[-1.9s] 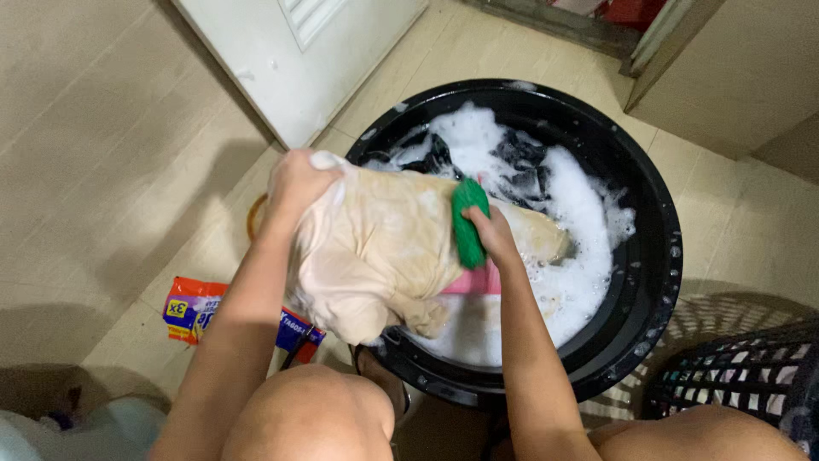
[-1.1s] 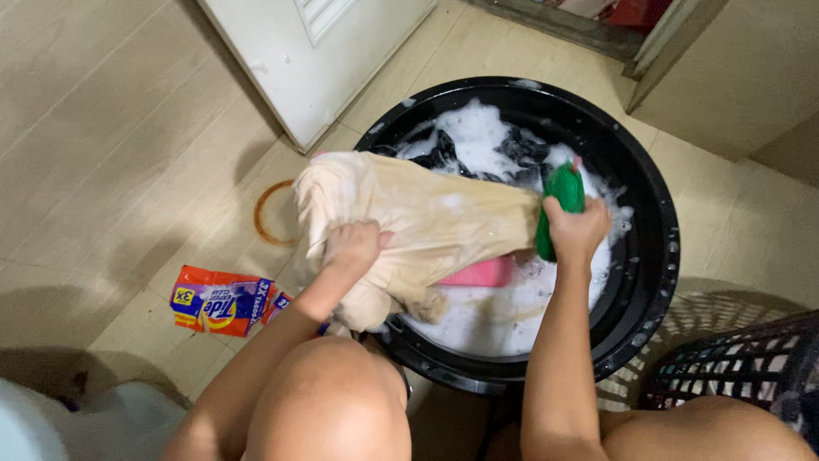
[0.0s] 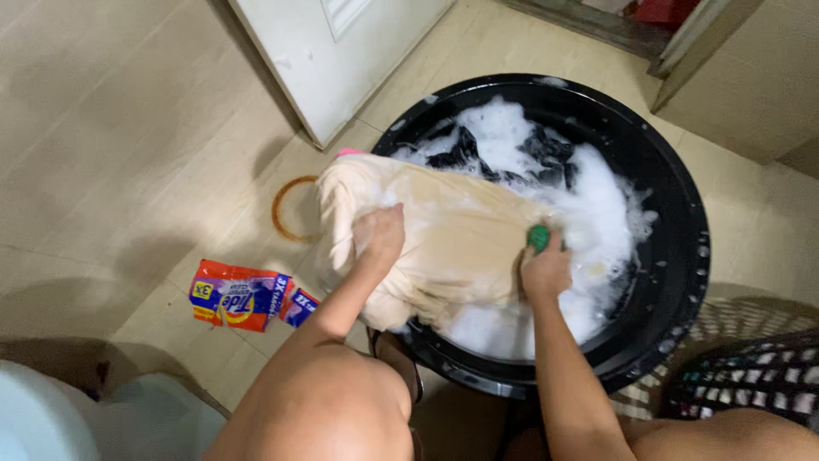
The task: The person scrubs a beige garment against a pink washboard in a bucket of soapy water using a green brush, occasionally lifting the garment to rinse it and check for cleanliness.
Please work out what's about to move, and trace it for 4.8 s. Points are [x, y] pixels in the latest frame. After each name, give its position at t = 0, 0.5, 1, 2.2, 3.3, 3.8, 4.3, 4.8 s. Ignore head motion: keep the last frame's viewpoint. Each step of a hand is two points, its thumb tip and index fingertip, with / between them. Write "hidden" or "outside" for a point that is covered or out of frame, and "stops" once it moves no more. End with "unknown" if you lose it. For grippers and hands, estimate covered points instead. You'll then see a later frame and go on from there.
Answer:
green scrub brush: [535, 250] [525, 233] [514, 215] [541, 230] [473, 197] [459, 192] [455, 202] [474, 227]
left hand: [400, 207]/[392, 224] [402, 207]/[391, 228] [401, 208]/[391, 228] [393, 233]/[390, 238] [407, 209]/[387, 214] [405, 207]/[386, 214] [405, 206]/[388, 215] [397, 207]/[387, 216]
right hand: [529, 247]/[556, 227] [515, 231]/[539, 211] [497, 211]/[514, 195] [534, 223]/[564, 208] [466, 195]/[480, 181] [456, 199]/[464, 174] [446, 213]/[464, 193] [464, 234]/[485, 204]

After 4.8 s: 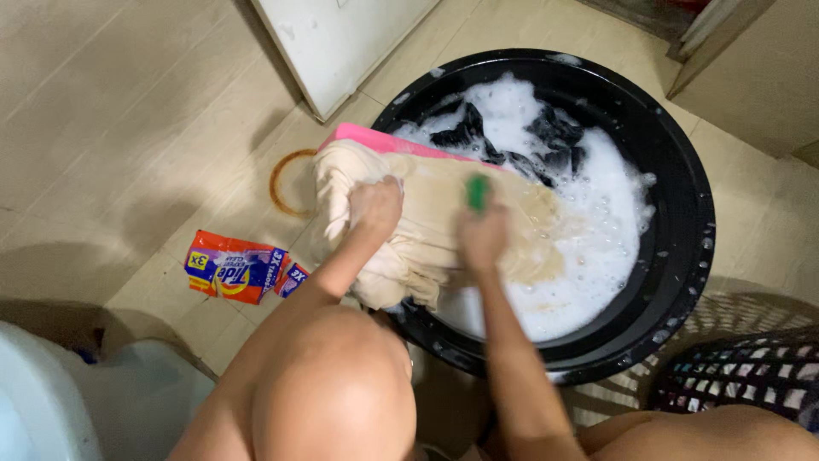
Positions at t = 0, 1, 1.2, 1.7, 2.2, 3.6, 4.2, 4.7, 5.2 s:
beige garment: [429, 220] [427, 220] [426, 219] [425, 217] [420, 218] [447, 168] [427, 176] stops
green scrub brush: [476, 205] [462, 214] [468, 195] [470, 174] [465, 177] [640, 96] [557, 220] [512, 198] [517, 195]
left hand: [399, 182]/[388, 191] [398, 181]/[389, 188] [395, 184]/[387, 189] [391, 188]/[388, 187] [391, 192]/[387, 189] [388, 104]/[372, 64] [416, 198]/[403, 200] [379, 185]/[380, 190] [384, 185]/[381, 189]
right hand: [466, 212]/[488, 181] [455, 222]/[477, 191] [463, 208]/[483, 177] [465, 184]/[481, 162] [459, 189]/[471, 152] [627, 99]/[654, 78] [546, 215]/[566, 211] [503, 200]/[518, 172] [506, 194]/[526, 168]

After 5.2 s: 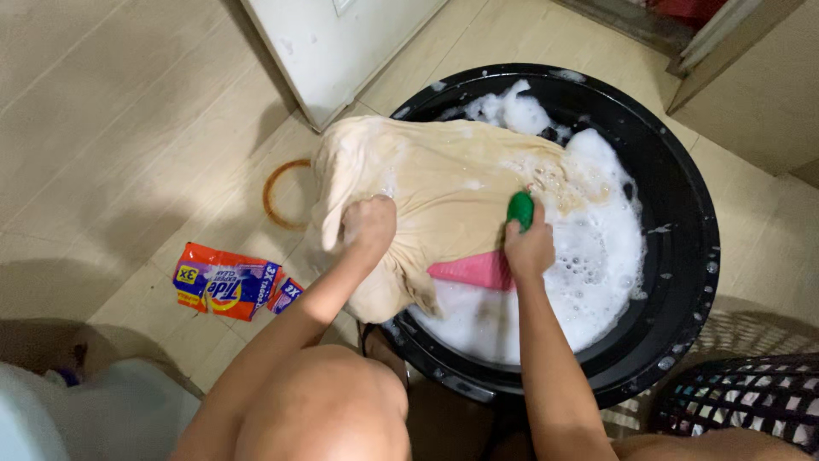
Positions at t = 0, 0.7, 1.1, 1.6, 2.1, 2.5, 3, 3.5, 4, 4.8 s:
beige garment: [425, 195] [433, 192] [431, 190] [432, 190] [432, 189] [429, 193] [427, 192] [428, 195] [423, 205] [424, 222]
green scrub brush: [517, 220] [419, 216] [431, 217] [426, 221] [426, 229] [488, 207] [475, 186] [467, 190] [554, 249] [553, 247]
left hand: [381, 208]/[378, 212] [383, 206]/[381, 211] [384, 208]/[382, 214] [384, 209]/[380, 212] [383, 209]/[381, 212] [382, 210]/[379, 214] [383, 210]/[381, 214] [382, 214]/[381, 218] [444, 257]/[436, 227] [365, 256]/[377, 251]
right hand: [506, 220]/[526, 193] [417, 240]/[430, 203] [427, 236]/[444, 199] [422, 237]/[442, 202] [420, 253]/[437, 215] [471, 213]/[477, 218] [465, 194]/[481, 173] [459, 200]/[478, 177] [547, 239]/[574, 227] [565, 242]/[546, 238]

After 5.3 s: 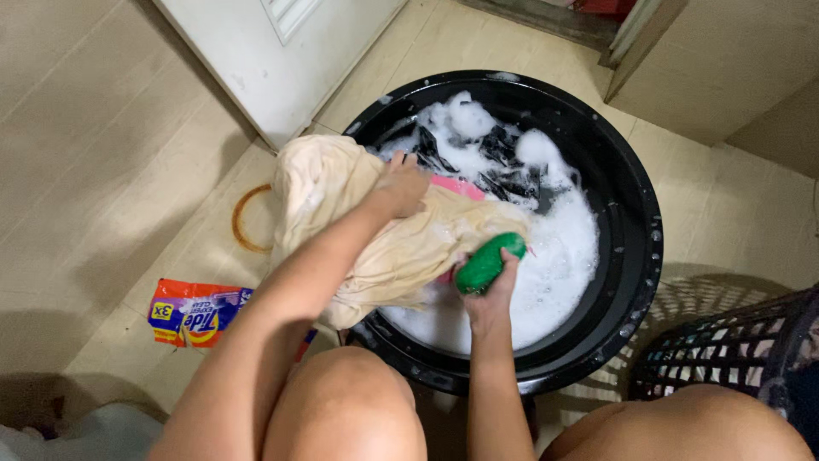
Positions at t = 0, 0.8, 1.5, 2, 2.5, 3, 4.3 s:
beige garment: [377, 230] [352, 232] [428, 253] [383, 229] [378, 219] stops
green scrub brush: [490, 261] [465, 237] [567, 205] [538, 231] [541, 227] [383, 210] [462, 224]
left hand: [422, 210]/[426, 180] [387, 171]/[399, 168] [372, 223]/[360, 230] [352, 181]/[347, 176] [372, 224]/[352, 230] [360, 194]/[338, 205] [354, 188]/[351, 208]
right hand: [508, 250]/[486, 249] [471, 229]/[459, 218] [559, 204]/[588, 183] [528, 222]/[552, 229] [532, 222]/[566, 230] [383, 226]/[399, 194] [451, 232]/[475, 206]

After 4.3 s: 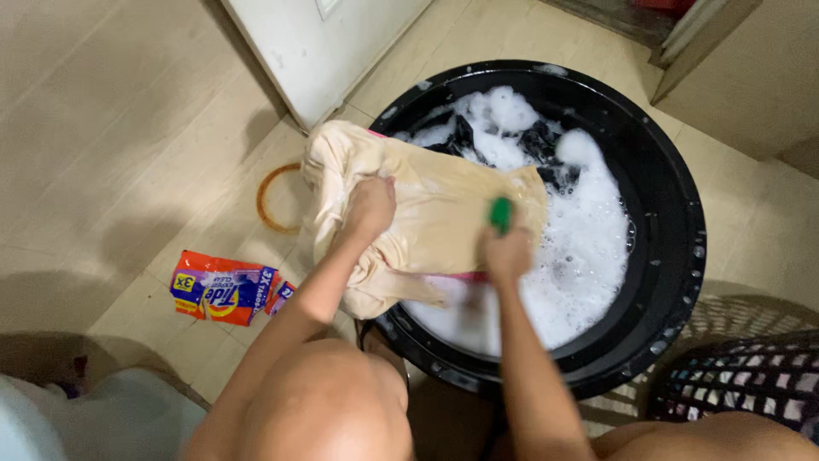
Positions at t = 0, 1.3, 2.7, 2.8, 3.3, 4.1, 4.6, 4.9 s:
green scrub brush: [499, 223] [449, 164] [451, 250] [497, 255] [533, 230] [439, 208] [449, 205] [439, 196]
right hand: [487, 230]/[514, 205] [446, 175]/[462, 144] [442, 260]/[463, 223] [486, 262]/[513, 232] [529, 226]/[553, 225] [438, 225]/[448, 184] [446, 216]/[461, 179] [434, 212]/[453, 178]

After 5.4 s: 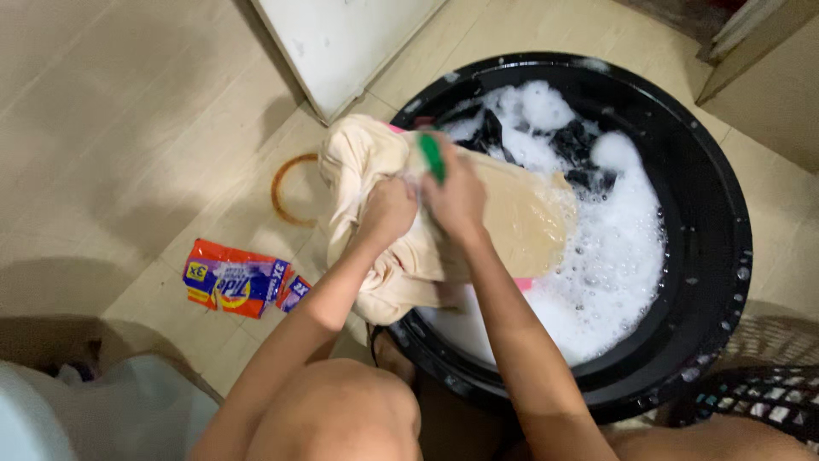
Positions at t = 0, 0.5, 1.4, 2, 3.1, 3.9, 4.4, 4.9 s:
green scrub brush: [431, 161] [426, 193] [426, 251] [614, 249] [428, 235] [451, 211] [440, 189] [438, 207]
left hand: [412, 181]/[407, 195] [415, 189]/[412, 196] [412, 182]/[406, 192] [361, 156]/[360, 157] [426, 171]/[403, 177] [425, 169]/[405, 176] [426, 171]/[406, 178] [424, 165]/[407, 177]
right hand: [445, 179]/[465, 139] [435, 211]/[450, 175] [443, 268]/[467, 232] [595, 251]/[636, 251] [434, 262]/[451, 216] [447, 228]/[468, 185] [449, 207]/[469, 166] [441, 231]/[459, 190]

